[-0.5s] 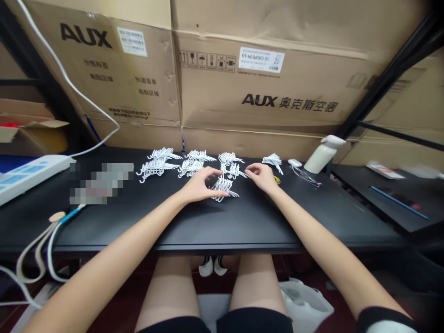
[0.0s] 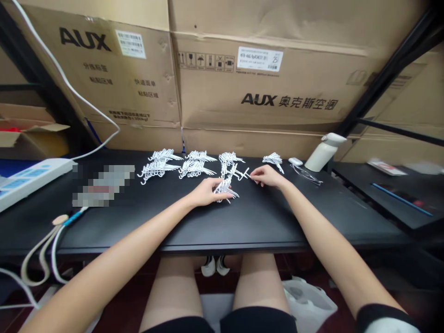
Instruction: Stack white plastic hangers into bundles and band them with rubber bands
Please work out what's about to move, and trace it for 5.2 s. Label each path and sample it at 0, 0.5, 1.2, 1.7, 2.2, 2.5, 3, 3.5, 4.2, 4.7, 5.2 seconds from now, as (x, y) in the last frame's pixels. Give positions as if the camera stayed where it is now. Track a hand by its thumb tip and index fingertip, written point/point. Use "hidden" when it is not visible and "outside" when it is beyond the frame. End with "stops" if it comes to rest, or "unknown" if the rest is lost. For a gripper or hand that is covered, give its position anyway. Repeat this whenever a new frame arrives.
bundle of white plastic hangers: (224, 190) (222, 190) (222, 190) (222, 192) (222, 193) (221, 191) (215, 185) (215, 188) stops
white plastic hanger: (243, 175) (259, 178) (241, 187) (233, 191) hidden hidden hidden hidden hidden hidden hidden
white plastic hanger: hidden (234, 170) (234, 170) (234, 170) (234, 170) (234, 170) (234, 170) (234, 170) (235, 171) (238, 172) (251, 176)
left hand: (233, 198)/(231, 191) (230, 202)/(229, 192) (226, 200)/(231, 191) (229, 202)/(231, 192) (232, 207)/(232, 190) (231, 202)/(227, 196) (228, 179)/(226, 175) (229, 181)/(224, 182) (225, 181)/(220, 182) (224, 179)/(220, 181) (224, 177)/(219, 180)
right hand: (250, 179)/(250, 180) (267, 183)/(266, 182) (247, 194)/(248, 191) (238, 202)/(239, 199) (232, 204)/(230, 198) (230, 202)/(232, 201) (224, 192)/(223, 192) (222, 194)/(224, 196) (245, 177)/(246, 178) (249, 172)/(249, 174) (260, 182)/(263, 182)

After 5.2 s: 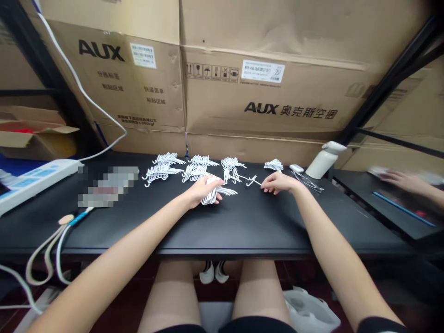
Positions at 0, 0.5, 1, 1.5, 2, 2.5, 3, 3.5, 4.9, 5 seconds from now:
white plastic hanger: (253, 181) (238, 180) (227, 185) (222, 190) hidden hidden hidden hidden hidden hidden
white plastic hanger: hidden hidden hidden hidden hidden (235, 175) (235, 175) (235, 175) (231, 187) (230, 188)
right hand: (262, 187)/(265, 187) (251, 181)/(250, 183) (240, 187)/(238, 191) (236, 189)/(234, 192) (234, 191)/(230, 195) (228, 196)/(227, 198) (226, 197)/(225, 198) (233, 184)/(230, 187) (242, 192)/(241, 191) (241, 193)/(239, 193)

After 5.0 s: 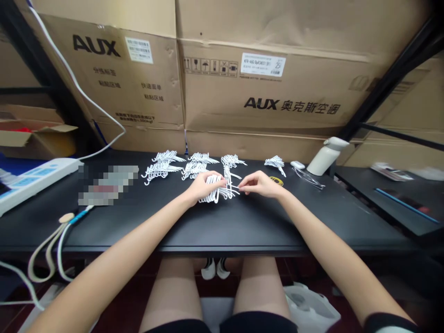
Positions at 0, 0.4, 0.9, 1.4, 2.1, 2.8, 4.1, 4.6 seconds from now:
bundle of white plastic hangers: (214, 189) (214, 190) (211, 190) (214, 191) (218, 197) (217, 199) (219, 197) (220, 195)
left hand: (228, 182)/(226, 183) (225, 177)/(224, 181) (220, 175)/(220, 181) (225, 175)/(226, 184) (231, 183)/(230, 189) (232, 185)/(230, 190) (228, 181)/(225, 189) (228, 180)/(226, 187)
right hand: (241, 191)/(239, 190) (238, 191)/(236, 190) (241, 189)/(239, 189) (240, 185)/(240, 185) (232, 194)/(231, 190) (238, 199)/(234, 196) (230, 190)/(228, 188) (228, 185)/(228, 183)

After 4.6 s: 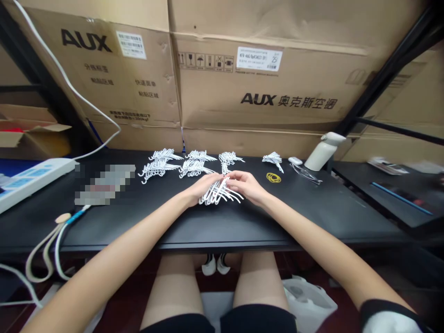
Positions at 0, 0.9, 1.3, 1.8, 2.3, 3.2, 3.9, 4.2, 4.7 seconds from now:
bundle of white plastic hangers: (217, 192) (217, 194) (217, 194) (212, 195) (210, 194) (200, 178) (210, 186) stops
left hand: (225, 177)/(223, 184) (226, 180)/(222, 189) (226, 182)/(222, 188) (222, 180)/(219, 185) (220, 178)/(215, 187) (207, 163)/(205, 170) (222, 169)/(220, 178) stops
right hand: (225, 181)/(225, 180) (228, 184)/(227, 183) (229, 189)/(226, 186) (241, 186)/(239, 186) (239, 185)/(227, 183) (236, 192)/(233, 196) (224, 194)/(223, 191) (222, 191)/(220, 190) (220, 191)/(219, 187)

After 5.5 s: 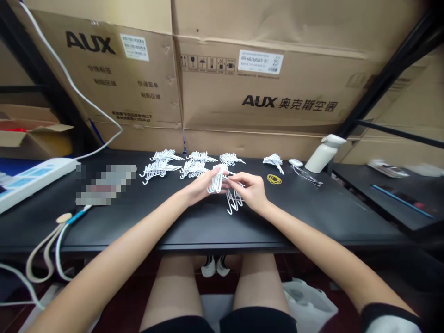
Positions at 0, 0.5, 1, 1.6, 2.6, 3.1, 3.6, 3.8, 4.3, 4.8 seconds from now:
bundle of white plastic hangers: (217, 181) (216, 179) (210, 178) (210, 174) (219, 181) (220, 183) (224, 187) (224, 187) (223, 189) (211, 180)
white plastic hanger: (237, 197) (237, 197) (236, 196) (250, 169) (234, 183) (234, 187) (230, 188) hidden hidden hidden
white plastic hanger: (233, 201) (233, 201) (233, 201) (233, 201) (233, 201) (233, 201) (233, 201) (233, 201) (233, 201) (238, 187)
left hand: (222, 167)/(228, 175) (226, 174)/(227, 177) (218, 165)/(220, 172) (218, 166)/(218, 170) (228, 178)/(230, 181) (231, 182)/(230, 183) (235, 183)/(238, 184) (235, 184)/(239, 186) (233, 183)/(233, 190) (219, 170)/(220, 177)
right hand: (230, 183)/(227, 183) (233, 178)/(229, 177) (226, 196)/(224, 193) (248, 163)/(245, 159) (235, 175)/(241, 181) (236, 174)/(240, 175) (232, 175)/(233, 178) (231, 175)/(233, 178) (232, 173)/(237, 182) (242, 185)/(238, 182)

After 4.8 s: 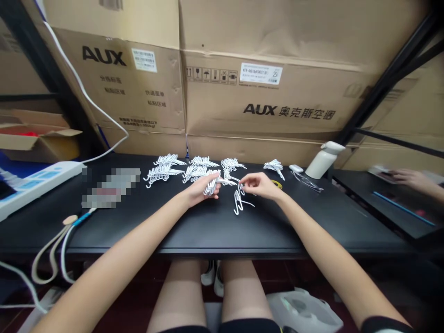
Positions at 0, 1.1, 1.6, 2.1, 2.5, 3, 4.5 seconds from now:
bundle of white plastic hangers: (213, 184) (220, 190) (223, 193) (227, 196) (225, 195) (215, 185) (226, 193)
white plastic hanger: (237, 203) (237, 203) (237, 203) (237, 203) (237, 203) (237, 203) (243, 196)
left hand: (221, 175)/(222, 181) (229, 183)/(230, 192) (232, 188)/(231, 201) (235, 189)/(239, 199) (235, 192)/(234, 200) (222, 176)/(222, 182) (236, 188)/(235, 195)
right hand: (243, 190)/(239, 187) (244, 187)/(246, 187) (235, 193)/(235, 191) (234, 189)/(235, 184) (232, 191)/(230, 185) (250, 173)/(246, 171) (243, 190)/(248, 191)

